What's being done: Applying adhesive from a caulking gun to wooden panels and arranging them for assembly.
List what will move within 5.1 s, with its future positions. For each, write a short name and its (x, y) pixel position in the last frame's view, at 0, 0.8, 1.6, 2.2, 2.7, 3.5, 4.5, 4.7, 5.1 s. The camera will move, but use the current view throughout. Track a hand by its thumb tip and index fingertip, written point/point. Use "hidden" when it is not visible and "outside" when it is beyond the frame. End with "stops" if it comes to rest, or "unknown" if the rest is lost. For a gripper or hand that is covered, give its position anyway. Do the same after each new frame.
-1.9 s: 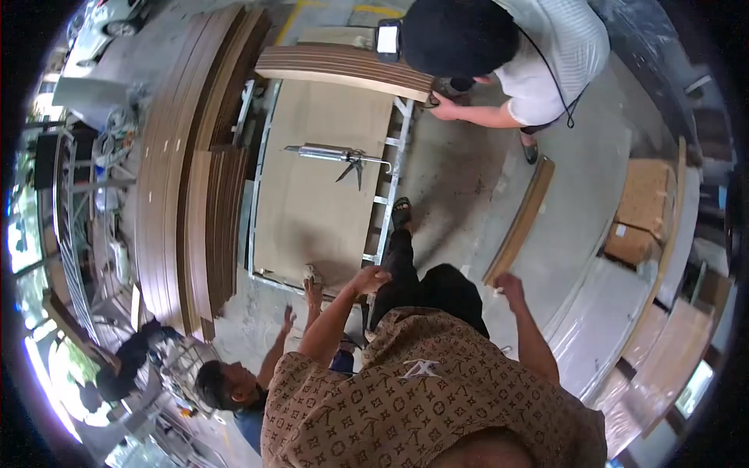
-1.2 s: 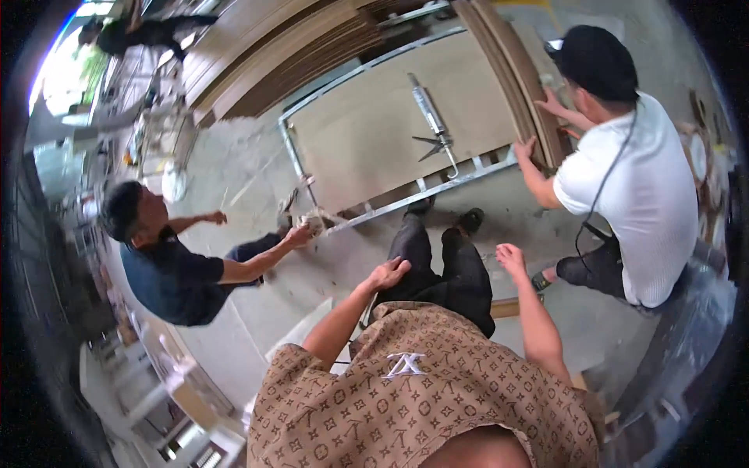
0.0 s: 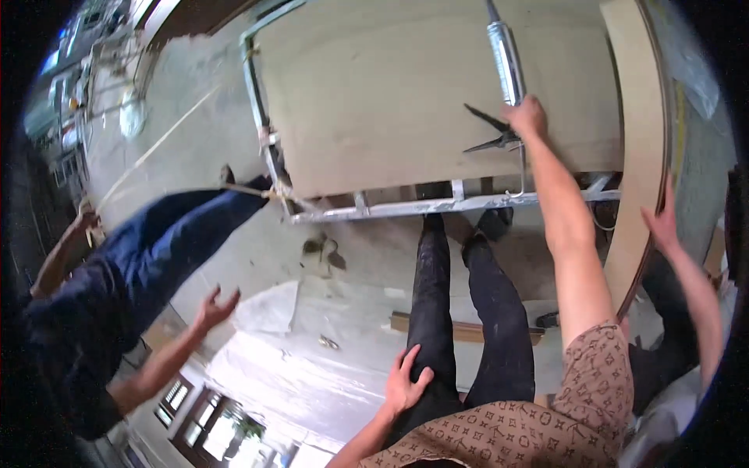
metal caulking gun: (510, 82) (490, 379) (473, 373) outside outside outside (454, 444) outside outside
crumpled beige rag: (324, 252) (324, 252) (312, 252) (355, 387) (326, 446) (285, 390) (504, 356) (537, 323) (598, 228)
left hand: (429, 370)/(416, 347) (356, 349)/(358, 345) (325, 257)/(323, 258) (349, 379)/(353, 378) (325, 411)/(329, 407) (282, 363)/(284, 357) (580, 326)/(567, 279) (605, 288)/(594, 244) (626, 212)/(635, 182)
right hand: (506, 109)/(523, 102) (520, 389)/(511, 388) (489, 405)/(490, 401) outside/(448, 458) (418, 445)/(423, 430) outside/(419, 464) (440, 444)/(435, 435) (490, 462)/(482, 452) unknown

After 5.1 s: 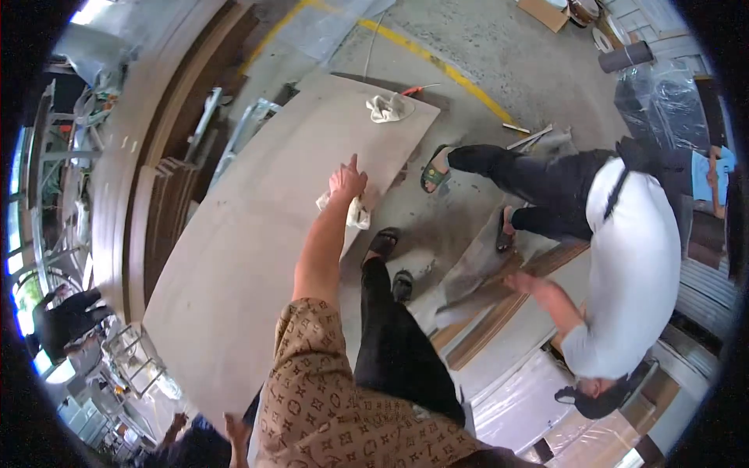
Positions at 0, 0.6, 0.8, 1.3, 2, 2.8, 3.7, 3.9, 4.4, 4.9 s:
metal caulking gun: (507, 425) (539, 446) (555, 457) hidden hidden (449, 418) (389, 459) (390, 452) (395, 439) (438, 391)
crumpled beige rag: (355, 214) (358, 147) (303, 197) (372, 278) (383, 297) (346, 334) (391, 285) (406, 333) (436, 362) (436, 362)
off-white cloth rag: (387, 108) (401, 77) (434, 155) (504, 379) (488, 367) (435, 357) (452, 330) (449, 353) (471, 379) (471, 379)
left hand: (366, 176)/(352, 155) (399, 71)/(387, 81) (413, 121)/(390, 130) (524, 387)/(508, 369) (530, 411)/(517, 396) (470, 418)/(474, 410) (514, 398)/(510, 390) (511, 411)/(512, 405) (404, 356)/(403, 335) (372, 361)/(383, 341)
right hand: (519, 159)/(521, 195) (608, 207)/(592, 245) (667, 358)/(633, 368) outside (495, 413)/(489, 404) (441, 428)/(437, 425) (344, 434)/(333, 438) (341, 427)/(331, 430) (354, 416)/(347, 416) (421, 383)/(417, 383)

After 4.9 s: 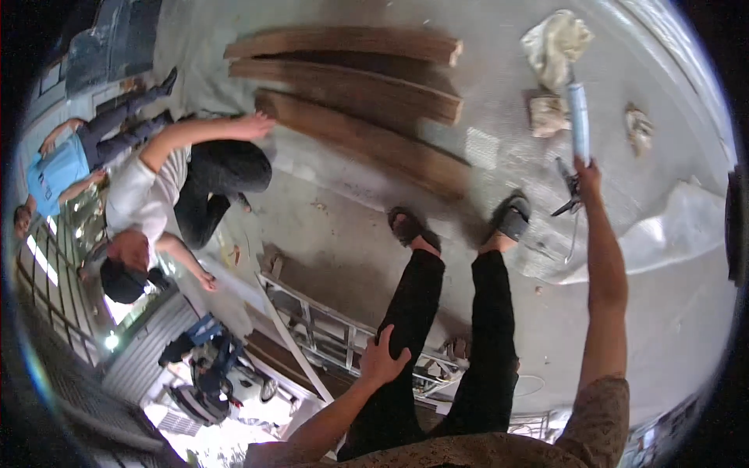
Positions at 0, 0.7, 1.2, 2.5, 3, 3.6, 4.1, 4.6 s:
metal caulking gun: (580, 138) (537, 157) stops
large thin beige board: (290, 342) (290, 342) (290, 342) (363, 387) (366, 390) (359, 383) (341, 384) (341, 384)
left hand: (408, 350)/(388, 324) (415, 343)/(407, 327) (375, 379)/(385, 375) (435, 386)/(436, 374) (432, 388)/(440, 376) (424, 388)/(434, 375) (366, 370)/(377, 346) (360, 427)/(373, 416)
right hand: (575, 155)/(579, 159) (518, 232)/(512, 232) (525, 205)/(520, 207) (275, 412)/(275, 400) (236, 302)/(239, 294) (236, 301)/(238, 293) (260, 322)/(263, 316) (271, 350)/(272, 347)

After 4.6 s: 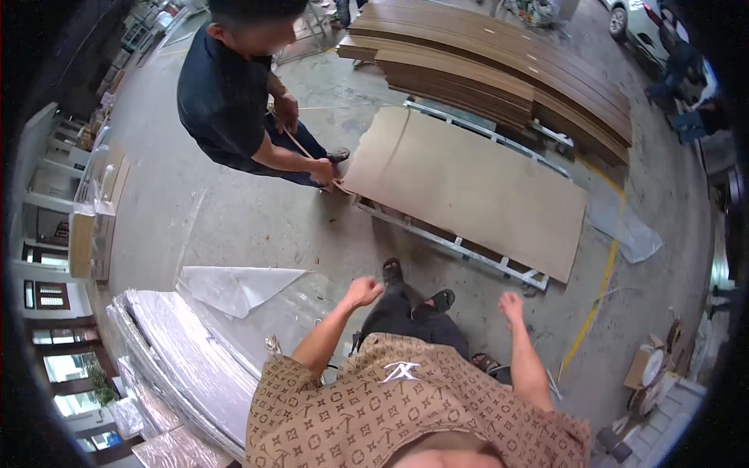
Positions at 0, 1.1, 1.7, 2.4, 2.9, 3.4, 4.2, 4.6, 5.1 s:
left hand: (387, 287)/(379, 291) (423, 351)/(429, 340) (418, 351)/(427, 340) (423, 352)/(428, 349) (422, 341)/(426, 338) (446, 335)/(453, 323) (438, 318)/(439, 309) (441, 318)/(441, 310) (413, 315)/(419, 299)
right hand: (503, 295)/(503, 294) (479, 241)/(472, 248) (458, 241)/(458, 248) (469, 268)/(460, 267) (470, 260)/(458, 256) (480, 241)/(473, 241) (439, 230)/(435, 228) (466, 219)/(450, 228) (456, 230)/(447, 230)

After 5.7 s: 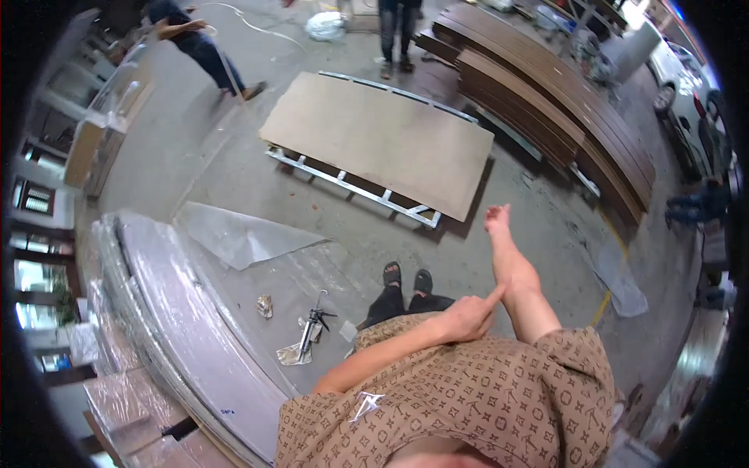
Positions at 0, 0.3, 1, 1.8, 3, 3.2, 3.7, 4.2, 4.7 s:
metal caulking gun: (309, 332) (309, 332) (309, 332) (309, 332) (309, 332) (309, 332) (324, 311) (324, 322) (389, 347)
left hand: (494, 316)/(508, 279) (435, 295)/(437, 283) (399, 230)/(407, 236) (403, 224)/(414, 231) (306, 185)/(309, 179) (333, 230)/(337, 231) (341, 236)/(347, 240) (365, 223)/(373, 232) (425, 301)/(422, 298)
right hand: (515, 205)/(503, 208) (490, 208)/(484, 212) (453, 136)/(456, 138) (362, 161)/(360, 153) (269, 265)/(269, 266) (326, 284)/(326, 288) (333, 304)/(330, 309) (334, 329)/(334, 325) (381, 336)/(383, 350)

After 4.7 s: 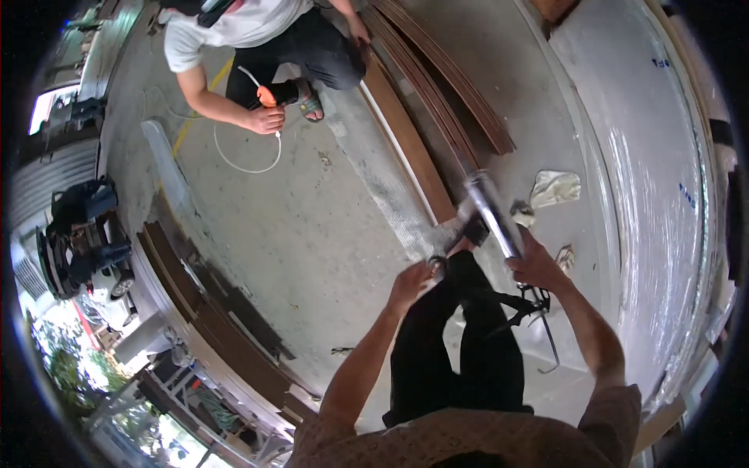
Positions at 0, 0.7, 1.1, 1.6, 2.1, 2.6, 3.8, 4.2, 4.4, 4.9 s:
metal caulking gun: (501, 228) (393, 191) (390, 193) (417, 279) (420, 242) (390, 232) (397, 168) (393, 160) (388, 148) (359, 99)
left hand: (422, 269)/(426, 264) (389, 166)/(399, 177) (401, 176)/(387, 168) (437, 277)/(423, 249) (429, 212)/(422, 206) (399, 205)/(396, 206) (385, 145)/(396, 148) (379, 137)/(392, 140) (372, 126)/(385, 131) (347, 80)/(357, 82)
right hand: (507, 266)/(511, 227) (390, 273)/(399, 249) (408, 296)/(400, 275) (389, 357)/(383, 327) (408, 321)/(401, 295) (384, 295)/(374, 282) (410, 211)/(406, 211) (404, 206)/(409, 206) (404, 192)/(403, 191) (358, 133)/(363, 133)

